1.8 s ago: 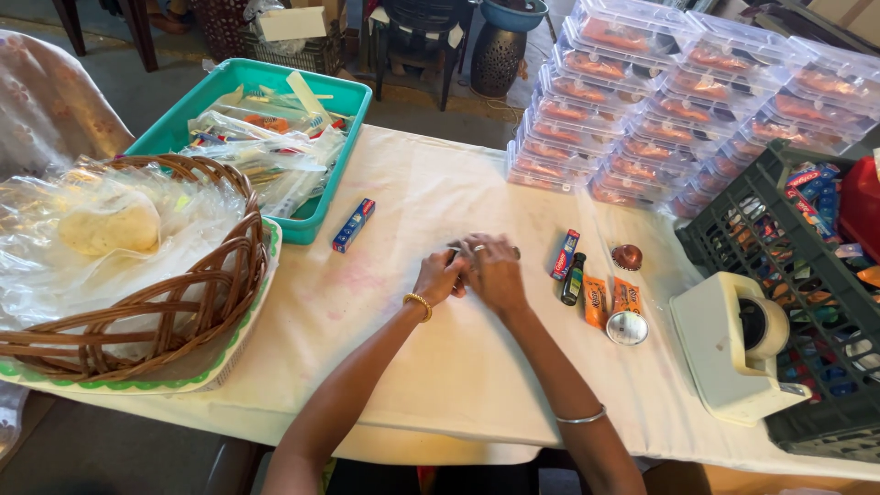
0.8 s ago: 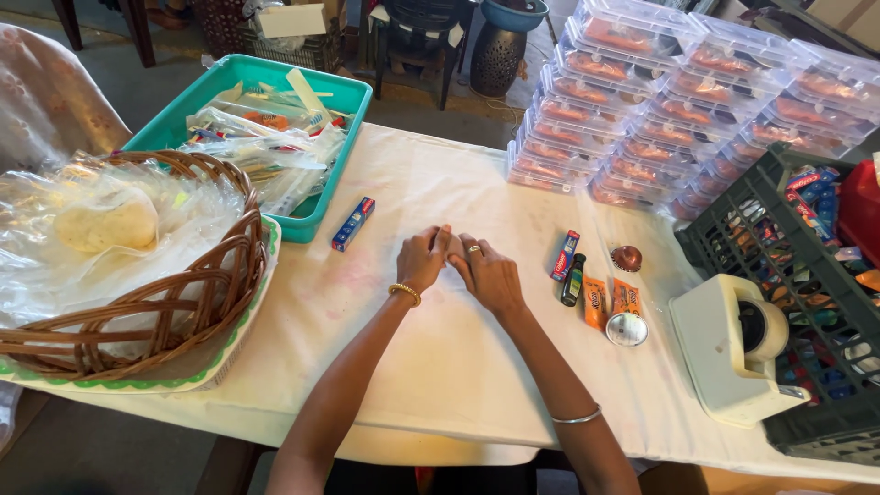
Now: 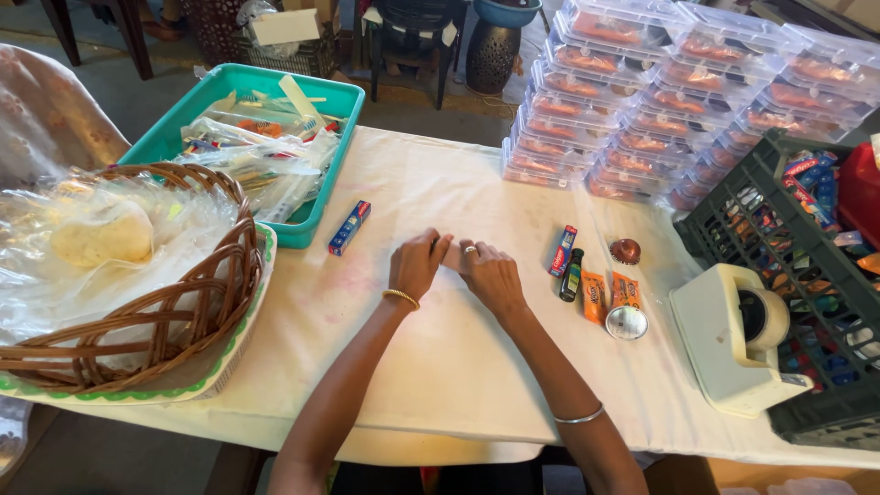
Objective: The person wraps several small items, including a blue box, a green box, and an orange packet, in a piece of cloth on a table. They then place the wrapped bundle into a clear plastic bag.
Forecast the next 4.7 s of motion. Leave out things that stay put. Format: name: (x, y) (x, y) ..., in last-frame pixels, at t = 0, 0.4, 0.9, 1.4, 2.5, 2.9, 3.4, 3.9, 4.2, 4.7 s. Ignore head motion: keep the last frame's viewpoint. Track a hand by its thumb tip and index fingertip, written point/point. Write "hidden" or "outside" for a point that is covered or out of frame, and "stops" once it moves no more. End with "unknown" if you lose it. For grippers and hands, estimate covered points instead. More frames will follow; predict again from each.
small dark green bottle: hidden (438, 242) (447, 241) hidden (416, 233) (435, 249) (461, 273) (439, 249) (458, 247) (451, 254)
folded pinkish-brown cloth: (452, 257) (465, 260) (466, 258) (465, 261) (457, 270) (454, 237) (479, 260) (463, 264) (476, 257) (471, 264)
left hand: (451, 240)/(436, 250) (421, 220)/(422, 219) (433, 224)/(433, 220) (465, 258)/(460, 258) (418, 228)/(427, 227) (427, 232)/(436, 255) (467, 274)/(461, 266) (448, 241)/(450, 245) (458, 253)/(463, 242) (442, 240)/(444, 246)
right hand: (453, 270)/(465, 246) (446, 272)/(466, 258) (451, 261)/(468, 250) (463, 269)/(471, 257) (472, 264)/(462, 246) (432, 280)/(436, 239) (480, 249)/(478, 255) (463, 248)/(472, 244) (479, 239)/(485, 259) (474, 243)/(487, 252)

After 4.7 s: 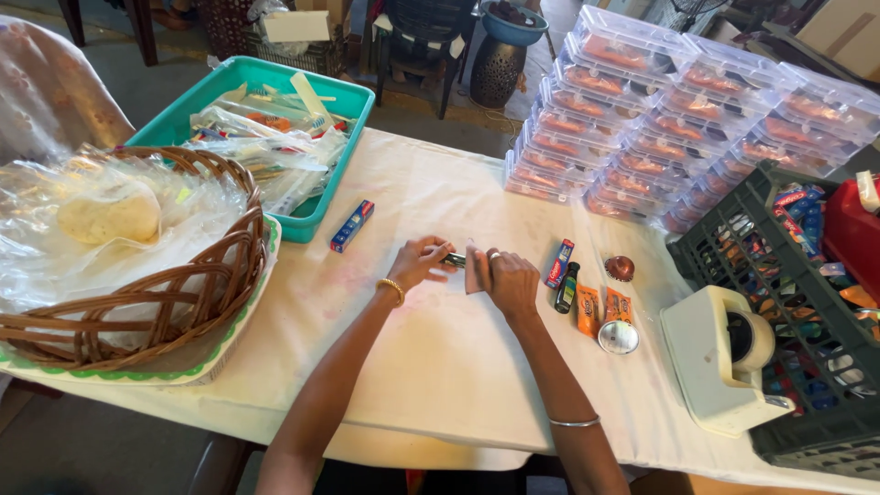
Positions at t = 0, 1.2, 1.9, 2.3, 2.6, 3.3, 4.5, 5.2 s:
small dark green bottle: (455, 260) (488, 276) (484, 253) (472, 266) (470, 266) (380, 214) (371, 210) (371, 215)
folded pinkish-brown cloth: (476, 271) (509, 260) (519, 250) (483, 278) (492, 280) (530, 259) (581, 253) (588, 274)
orange packet: (587, 311) (587, 311) (587, 311) (587, 311) (587, 311) (587, 311) (587, 311) (484, 281)
left hand: (448, 245)/(448, 251) (499, 304)/(504, 288) (457, 254)/(461, 267) (462, 256)/(468, 278) (468, 274)/(477, 260) (381, 224)/(370, 220) (401, 236)/(404, 222) (410, 238)/(412, 225)
right hand: (480, 250)/(492, 259) (534, 237)/(505, 242) (512, 246)/(520, 221) (475, 270)/(483, 250) (497, 259)/(502, 270) (523, 257)/(530, 244) (588, 249)/(589, 242) (582, 273)/(603, 266)

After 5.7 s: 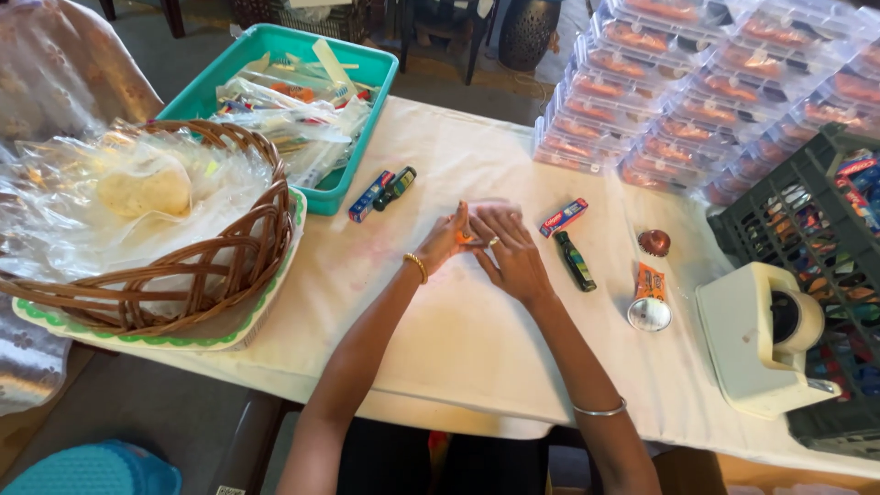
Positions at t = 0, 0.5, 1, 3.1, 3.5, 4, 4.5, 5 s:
folded pinkish-brown cloth: (492, 224) (472, 223) (484, 235) (511, 231) (463, 220) (488, 219) (467, 213) (462, 226)
orange packet: (465, 237) hidden hidden (487, 257) (482, 247) (478, 238) (481, 227) (485, 214)
left hand: (465, 203)/(482, 224) (479, 221)/(470, 218) (486, 227)/(482, 198) (462, 358)/(456, 331) (462, 245)/(444, 212) (482, 234)/(462, 213) (454, 229)/(455, 216) (437, 199)/(477, 207)
right hand: (484, 245)/(479, 214) (493, 262)/(500, 246) (716, 377)/(729, 362) (662, 390)/(663, 367) (470, 236)/(474, 210) (502, 216)/(500, 227) (464, 234)/(473, 226) (452, 249)/(470, 245)

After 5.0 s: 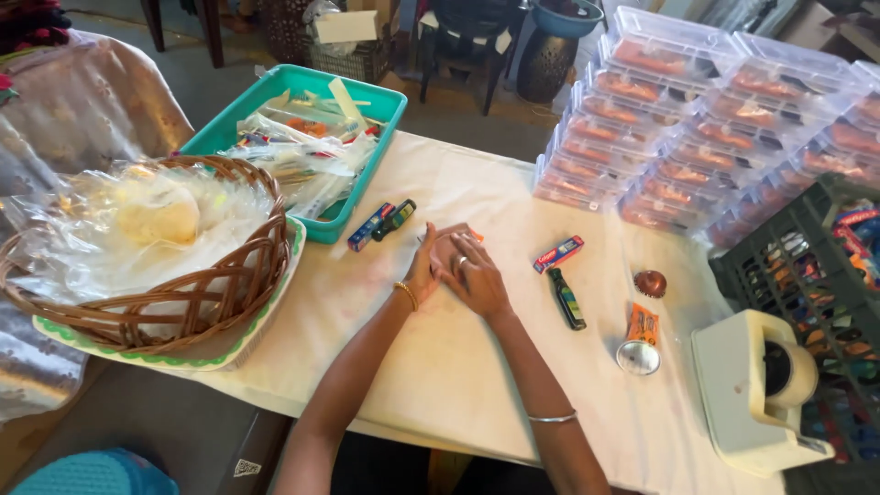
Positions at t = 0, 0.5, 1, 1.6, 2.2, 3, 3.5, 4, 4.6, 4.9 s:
folded pinkish-brown cloth: (451, 247) (467, 250) (468, 238) (458, 244) (440, 246) (455, 240) (457, 239) (437, 244) (446, 237) (448, 235)
orange packet: (476, 237) (454, 259) (455, 265) (449, 273) (437, 269) (444, 270) (444, 269) (441, 267) stops
left hand: (430, 221)/(470, 230) (431, 222)/(477, 233) (439, 227)/(475, 241) (427, 225)/(472, 237) (417, 219)/(460, 230) (423, 222)/(470, 239) (421, 220)/(462, 234) (416, 217)/(450, 233) (409, 222)/(455, 232) (415, 233)/(437, 247)
right hand: (442, 270)/(460, 266) (470, 244)/(471, 225) (466, 239)/(476, 215) (465, 238)/(469, 225) (440, 252)/(438, 232) (460, 241)/(465, 229) (455, 239)/(455, 219) (429, 252)/(431, 227) (443, 240)/(439, 221) (429, 251)/(430, 228)

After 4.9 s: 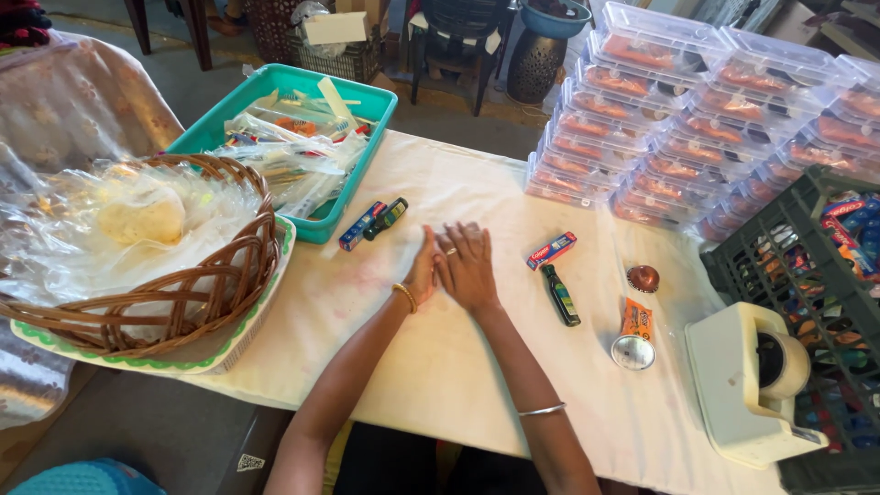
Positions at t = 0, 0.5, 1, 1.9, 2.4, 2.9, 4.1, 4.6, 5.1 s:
folded pinkish-brown cloth: (457, 242) (449, 250) (459, 244) (481, 240) (437, 237) (482, 234) (453, 242) (471, 251) (461, 241)
orange packet: (440, 272) (437, 273) (434, 275) (462, 261) (429, 243) hidden (454, 215) (459, 277) (454, 275)
left hand: (418, 240)/(440, 254) (428, 227)/(458, 253) (419, 225)/(458, 242) (471, 252)/(476, 242) (444, 242)/(425, 220) (452, 241)/(474, 234) (396, 217)/(452, 218) (449, 237)/(477, 259) (420, 231)/(444, 238)
right hand: (437, 258)/(437, 234) (452, 250)/(455, 230) (440, 259)/(441, 233) (489, 231)/(477, 236) (457, 249)/(445, 229) (487, 235)/(494, 210) (432, 260)/(431, 227) (478, 238)/(473, 230) (436, 253)/(440, 225)

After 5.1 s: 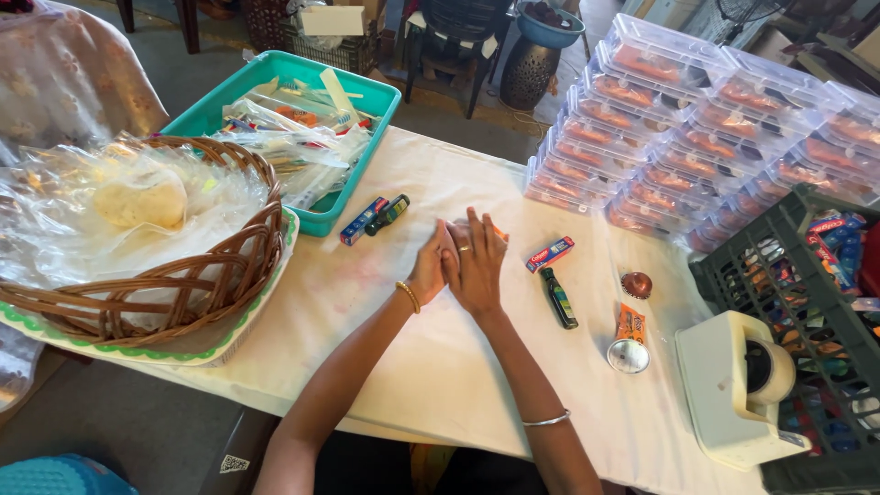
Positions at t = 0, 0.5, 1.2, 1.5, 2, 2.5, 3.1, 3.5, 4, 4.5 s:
folded pinkish-brown cloth: (472, 239) (475, 249) (487, 248) (501, 245) (471, 239) (471, 242) (465, 247) (474, 250) (503, 254) (498, 255)
orange packet: (461, 273) (457, 270) (471, 270) (488, 270) (453, 255) (461, 267) (460, 268) (459, 269) (425, 256) (392, 244)
left hand: (428, 227)/(452, 235) (455, 227)/(480, 250) (496, 287)/(489, 251) (485, 293)/(493, 252) (432, 231)/(461, 236) (435, 227)/(481, 242) (471, 251)/(471, 253) (481, 265)/(476, 260) (423, 229)/(422, 215) (627, 373)/(658, 350)
right hand: (447, 250)/(451, 222) (469, 246)/(472, 248) (487, 236)/(489, 245) (498, 232)/(494, 243) (459, 250)/(461, 226) (473, 242)/(472, 222) (458, 250)/(460, 233) (476, 241)/(477, 251) (507, 243)/(508, 253) (499, 245)/(503, 252)

